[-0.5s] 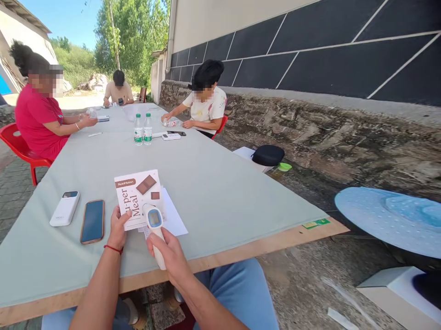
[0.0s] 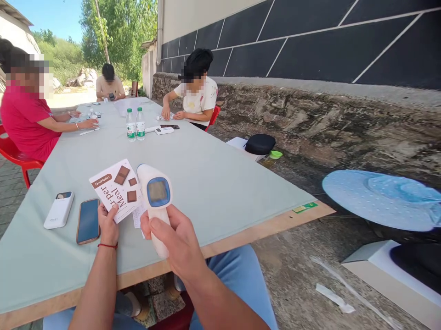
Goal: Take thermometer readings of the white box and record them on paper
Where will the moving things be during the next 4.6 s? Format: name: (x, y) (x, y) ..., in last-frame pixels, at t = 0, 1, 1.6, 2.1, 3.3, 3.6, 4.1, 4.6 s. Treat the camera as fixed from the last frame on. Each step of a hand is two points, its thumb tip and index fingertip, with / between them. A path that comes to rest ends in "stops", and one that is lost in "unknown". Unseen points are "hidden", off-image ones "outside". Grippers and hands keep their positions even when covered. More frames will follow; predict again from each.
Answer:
white and blue infrared thermometer: (156, 204) (195, 198) stops
black pen: hidden (154, 219) (172, 218) (174, 225) (171, 229) stops
left hand: (116, 203)/(109, 201) (130, 212)/(99, 201) (141, 223)/(103, 202) stops
right hand: (150, 218)/(146, 225) (172, 205)/(174, 201) (164, 218)/(164, 211) (158, 229)/(156, 230) (156, 229)/(155, 233) stops

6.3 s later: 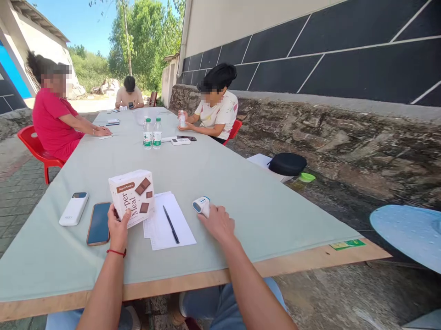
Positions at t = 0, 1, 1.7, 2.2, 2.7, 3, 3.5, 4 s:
white chocolate-print box: hidden (152, 206) (140, 198) (125, 192) (130, 192) stops
white and blue infrared thermometer: (206, 209) (171, 212) (178, 214) (191, 201) (209, 210) (213, 214) stops
black pen: (171, 225) (171, 225) (171, 225) (171, 225) (171, 225) (171, 223) (187, 236) (185, 242)
right hand: (200, 213)/(208, 208) (163, 213)/(165, 224) (164, 221)/(162, 227) (182, 210)/(180, 201) (207, 215)/(211, 209) (170, 225)/(169, 215) (177, 231)/(175, 229) (167, 239)/(168, 242)

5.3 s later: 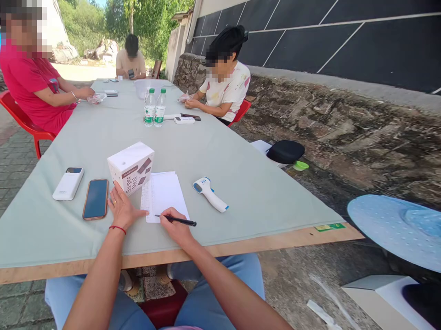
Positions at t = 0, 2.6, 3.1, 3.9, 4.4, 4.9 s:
white chocolate-print box: (131, 168) (127, 172) (146, 182) (150, 182) (126, 169) (133, 169)
white and blue infrared thermometer: (210, 194) (205, 189) (174, 192) (169, 194) (186, 184) (200, 187)
black pen: (176, 219) (166, 200) stops
right hand: (161, 216)/(163, 220) (199, 196)/(206, 191) (163, 201)/(162, 203) (157, 198)/(157, 204) (157, 204)/(152, 203) (197, 194)/(200, 186)

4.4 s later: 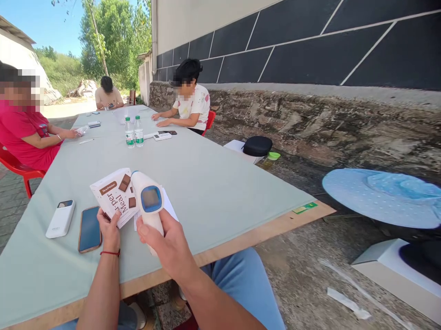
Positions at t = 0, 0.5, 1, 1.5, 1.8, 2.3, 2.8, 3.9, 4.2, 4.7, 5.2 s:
white chocolate-print box: (116, 196) (123, 195) (129, 193) stops
white and blue infrared thermometer: (149, 205) (188, 199) (197, 205) stops
black pen: (162, 218) (162, 218) (164, 215) (167, 235) (175, 240) (170, 239) (172, 238) (172, 239) (174, 239) (171, 236) (161, 222)
right hand: (139, 224)/(137, 224) (188, 206)/(190, 197) (165, 219)/(158, 210) (160, 233)/(155, 230) (158, 237)/(156, 236) (157, 237)/(153, 240) (158, 237)/(154, 238) (159, 237)/(155, 239) (161, 236)/(157, 238) (166, 225)/(159, 222) (196, 209)/(204, 208)

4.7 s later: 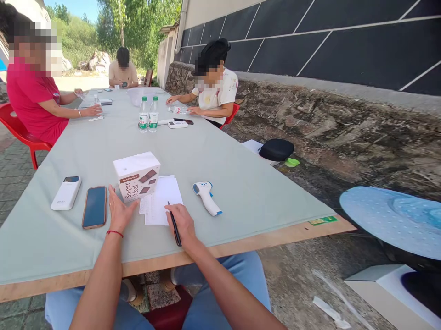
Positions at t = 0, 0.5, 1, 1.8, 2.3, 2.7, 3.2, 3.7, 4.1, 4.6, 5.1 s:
white chocolate-print box: (137, 176) (136, 179) (144, 189) (146, 189) (125, 179) (130, 178) (134, 176) stops
white and blue infrared thermometer: (207, 197) (206, 194) (162, 193) (161, 200) (171, 183) (188, 184) (197, 194) (201, 197) stops
black pen: (174, 224) (166, 209) (166, 209) (166, 209) (166, 209) (166, 209) (166, 209) (174, 207) (175, 215) (178, 219) (174, 220)
left hand: (139, 200)/(111, 184) (136, 195)/(123, 187) (134, 199)/(130, 193) (136, 199)/(130, 192) (128, 194)/(115, 189) unknown
right hand: (170, 213)/(163, 208) (202, 201)/(210, 201) (157, 207)/(154, 203) (152, 206)/(153, 211) (149, 202)/(146, 201) (182, 197)/(187, 183) (185, 201)/(187, 195) (174, 209)/(165, 200) (168, 212)/(164, 208) (163, 217)/(158, 214) (159, 220)/(155, 221)

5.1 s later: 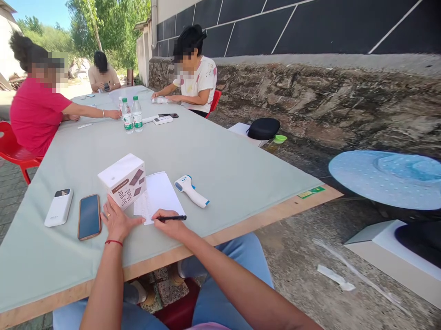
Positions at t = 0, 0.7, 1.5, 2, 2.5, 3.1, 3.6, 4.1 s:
black pen: (170, 218) (170, 219) (172, 218) (172, 218) (172, 218) (175, 216) (178, 217) (156, 216)
right hand: (156, 221)/(152, 222) (157, 221)/(153, 222) (159, 220)/(155, 222) (159, 221)/(156, 223) (159, 220)/(156, 223) (160, 219)/(157, 221) (161, 215)/(157, 216) (171, 206)/(166, 191)

